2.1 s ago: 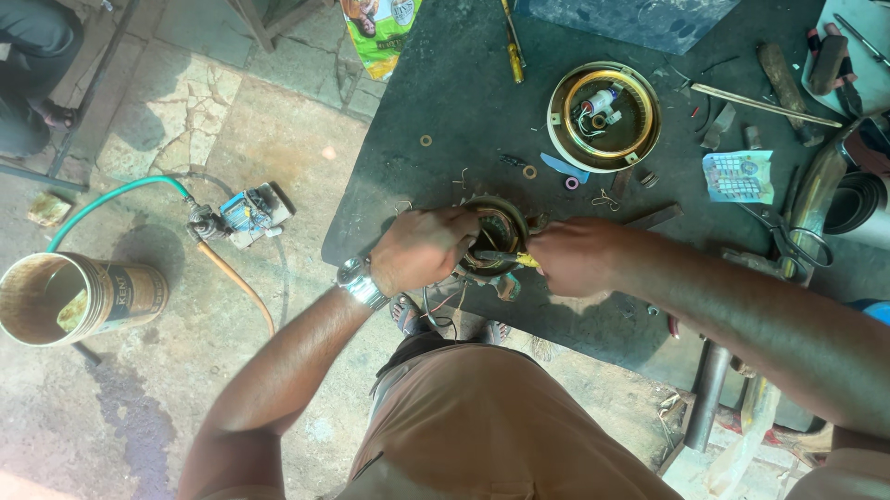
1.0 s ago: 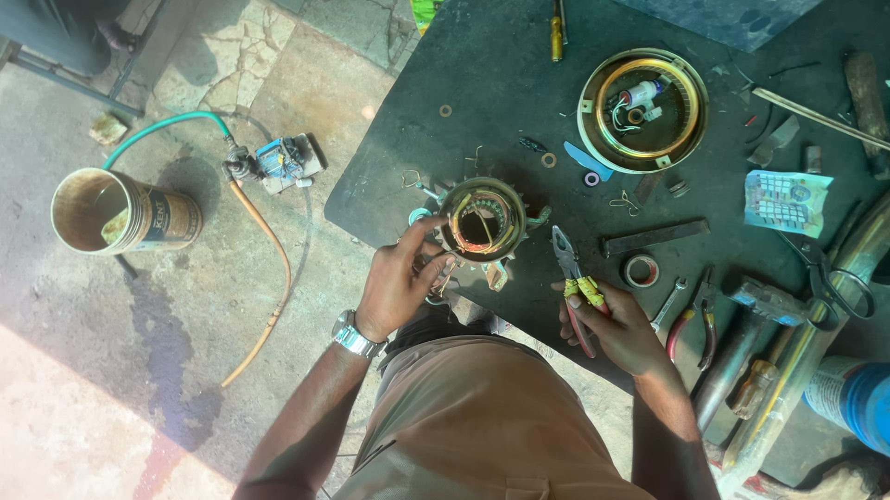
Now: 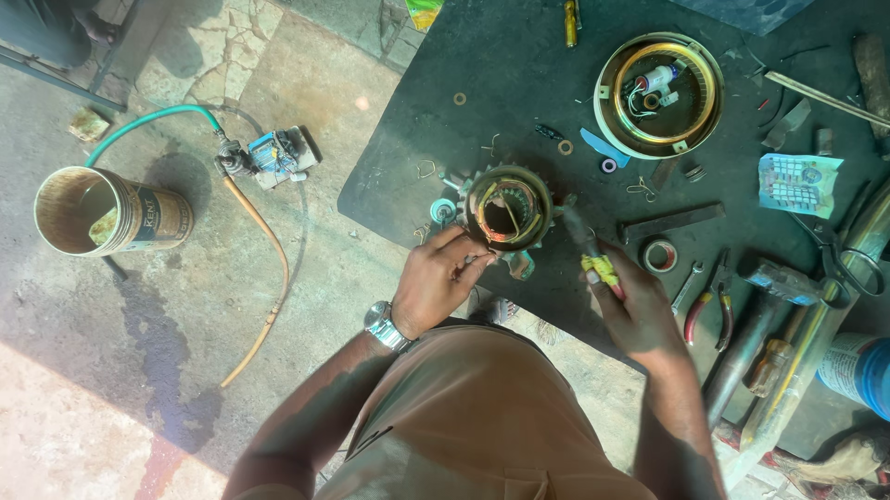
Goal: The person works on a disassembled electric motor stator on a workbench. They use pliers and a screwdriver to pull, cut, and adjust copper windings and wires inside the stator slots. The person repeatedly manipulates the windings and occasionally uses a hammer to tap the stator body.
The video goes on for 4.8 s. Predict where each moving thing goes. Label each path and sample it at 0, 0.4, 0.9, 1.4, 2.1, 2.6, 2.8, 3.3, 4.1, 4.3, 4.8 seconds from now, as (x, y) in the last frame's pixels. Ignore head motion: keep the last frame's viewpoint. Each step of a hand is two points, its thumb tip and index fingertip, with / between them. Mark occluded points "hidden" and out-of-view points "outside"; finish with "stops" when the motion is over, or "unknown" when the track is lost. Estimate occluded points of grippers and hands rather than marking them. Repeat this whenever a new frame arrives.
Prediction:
pliers with yellow and red handles: (594, 260) (552, 206) (536, 186) (524, 193) (539, 186) (529, 183) (529, 187) (556, 209) (601, 234) (601, 244) (566, 217)
left hand: (492, 259)/(486, 252) (481, 259)/(484, 233) (483, 256)/(485, 225) (478, 255)/(482, 222) (476, 256)/(486, 225) (474, 254)/(484, 220) (472, 255)/(484, 220) (476, 253)/(482, 222) (480, 253)/(481, 228) (481, 254)/(485, 227) (481, 255)/(490, 218)
right hand: (592, 278)/(590, 244) (600, 214)/(546, 193) (579, 187)/(518, 184) (556, 173)/(553, 160) (587, 172)/(518, 146) (557, 166)/(514, 155) (555, 162)/(515, 151) (602, 185)/(593, 176) (594, 246)/(598, 268) (591, 254)/(587, 261) (591, 221)/(563, 193)

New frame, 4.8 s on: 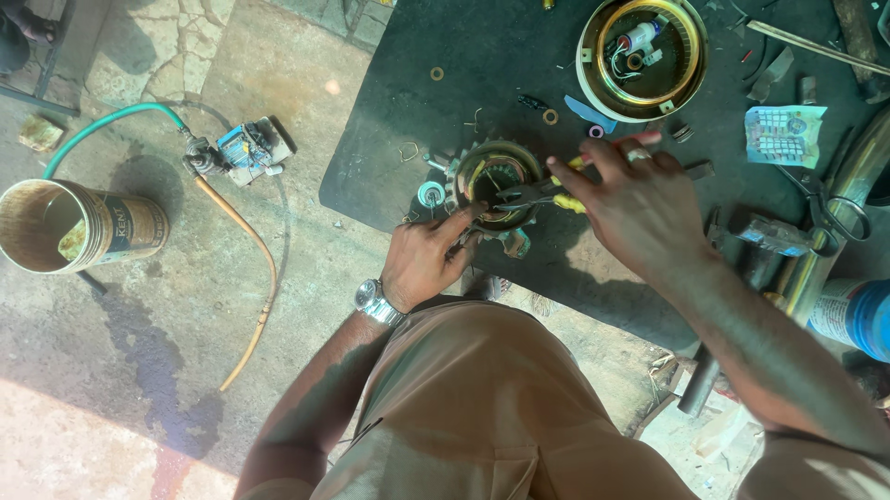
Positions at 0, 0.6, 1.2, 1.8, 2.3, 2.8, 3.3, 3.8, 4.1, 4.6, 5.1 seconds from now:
pliers with yellow and red handles: (559, 190) (529, 177) (541, 192) (540, 181) (537, 180) (534, 169) (528, 173) (538, 176) (552, 174) (553, 179) (544, 185)
left hand: (473, 238)/(479, 199) (475, 240)/(478, 198) (474, 241)/(477, 199) (475, 239)/(477, 196) (473, 243)/(479, 204) (471, 244)/(477, 204) (471, 239)/(474, 212) (472, 240)/(466, 214) (473, 231)/(464, 211) (470, 201)/(473, 203) (476, 201)/(483, 195)
right hand: (586, 193)/(555, 165) (567, 163)/(523, 148) (597, 199)/(580, 169) (579, 178)/(544, 141) (577, 173)/(536, 139) (579, 148)/(519, 137) (568, 152)/(517, 140) (573, 159)/(562, 137) (579, 172)/(587, 151) (593, 170)/(565, 142) (586, 174)/(583, 162)

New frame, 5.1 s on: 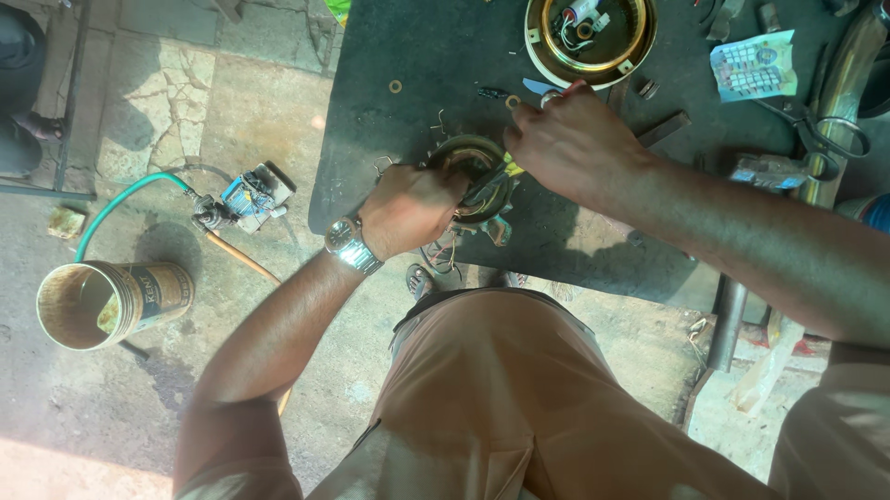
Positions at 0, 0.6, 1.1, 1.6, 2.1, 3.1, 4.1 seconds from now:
pliers with yellow and red handles: (510, 167) (509, 167) (518, 177) (535, 192) (544, 234) (568, 194) (573, 198)
motor stator in finned housing: (470, 179) (471, 177) (475, 177) (481, 174) (492, 176) (497, 160) (495, 158)
left hand: (450, 196)/(456, 188) (448, 201)/(454, 193) (456, 194)/(458, 192) (461, 225)/(458, 210) (465, 224)/(459, 208) (463, 178)/(456, 178) (463, 189)/(462, 184)
right hand: (548, 148)/(543, 137) (547, 148)/(526, 132) (560, 166)/(548, 154) (571, 207)/(574, 207) (545, 276)/(552, 265) (564, 207)/(572, 213) (573, 215)/(567, 205)

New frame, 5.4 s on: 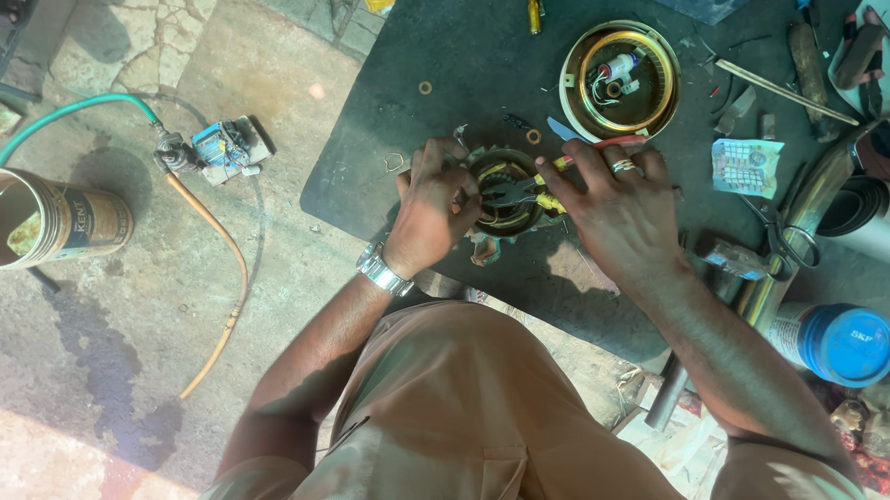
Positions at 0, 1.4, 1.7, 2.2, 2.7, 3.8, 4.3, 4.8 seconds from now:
pliers with yellow and red handles: (545, 192) (540, 237) (598, 279) (635, 261) (598, 236) (584, 222) stops
short yellowish wire piece: hidden hidden hidden hidden hidden hidden (536, 223) (596, 201)
left hand: (474, 210)/(471, 201) (464, 193)/(473, 174) (476, 202)/(481, 176) (480, 202)/(474, 177) (449, 215)/(445, 211) (423, 242)/(417, 241) (421, 220)/(416, 218) (433, 217)/(434, 209)
right hand: (578, 195)/(549, 166) (548, 253)/(544, 263) (593, 285)/(579, 281) (635, 282)/(618, 274) (594, 257)/(600, 243) (499, 209)/(504, 191) (527, 228)/(544, 230) (586, 201)/(610, 215)

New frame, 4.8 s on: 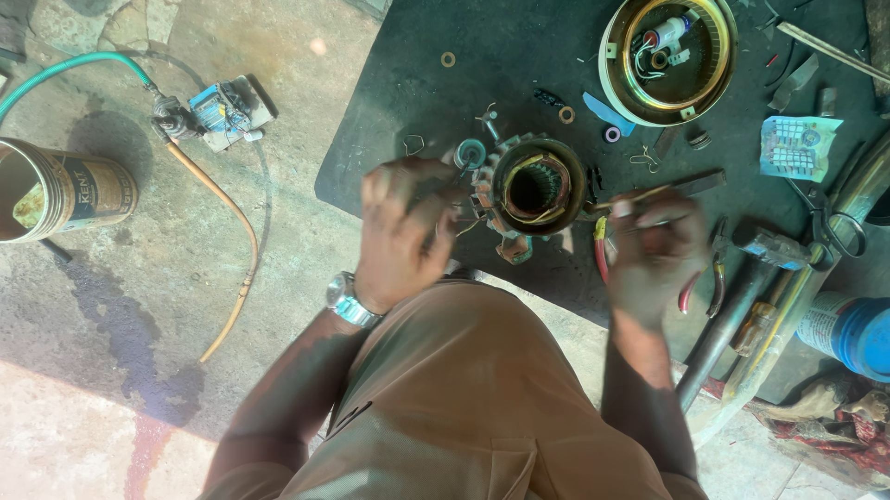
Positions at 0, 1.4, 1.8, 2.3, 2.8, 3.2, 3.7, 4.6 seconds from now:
short yellowish wire piece: (626, 199) (621, 177) stops
left hand: (452, 217)/(454, 208) (463, 195)/(472, 185) (451, 213)/(459, 197) (469, 225)/(469, 206) (451, 223)/(452, 222) (451, 228)/(455, 221) (467, 224)/(474, 213) (473, 217)/(478, 208)
right hand: (617, 201)/(643, 219) (518, 203)/(523, 200) (528, 199)/(536, 202) (527, 194)/(535, 197) (513, 200)/(518, 197) (517, 199)/(523, 200) (523, 195)/(529, 199) (525, 193)/(533, 198)

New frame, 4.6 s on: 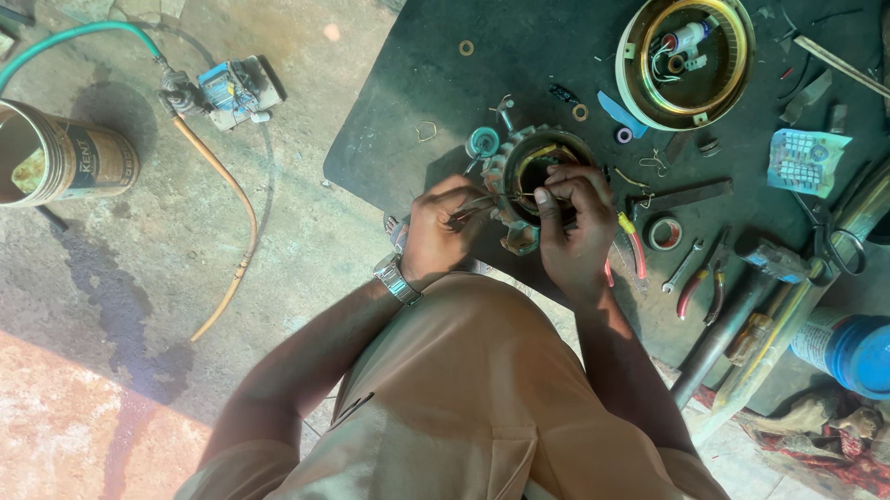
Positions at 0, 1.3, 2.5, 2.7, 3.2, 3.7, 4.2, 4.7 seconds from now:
right hand: (539, 190)/(546, 196) (535, 191)/(538, 193) (537, 210)/(521, 198) (538, 219)/(516, 200) (540, 204)/(525, 192) (544, 208)/(523, 195) (527, 196)/(527, 185) (523, 203)/(527, 191)

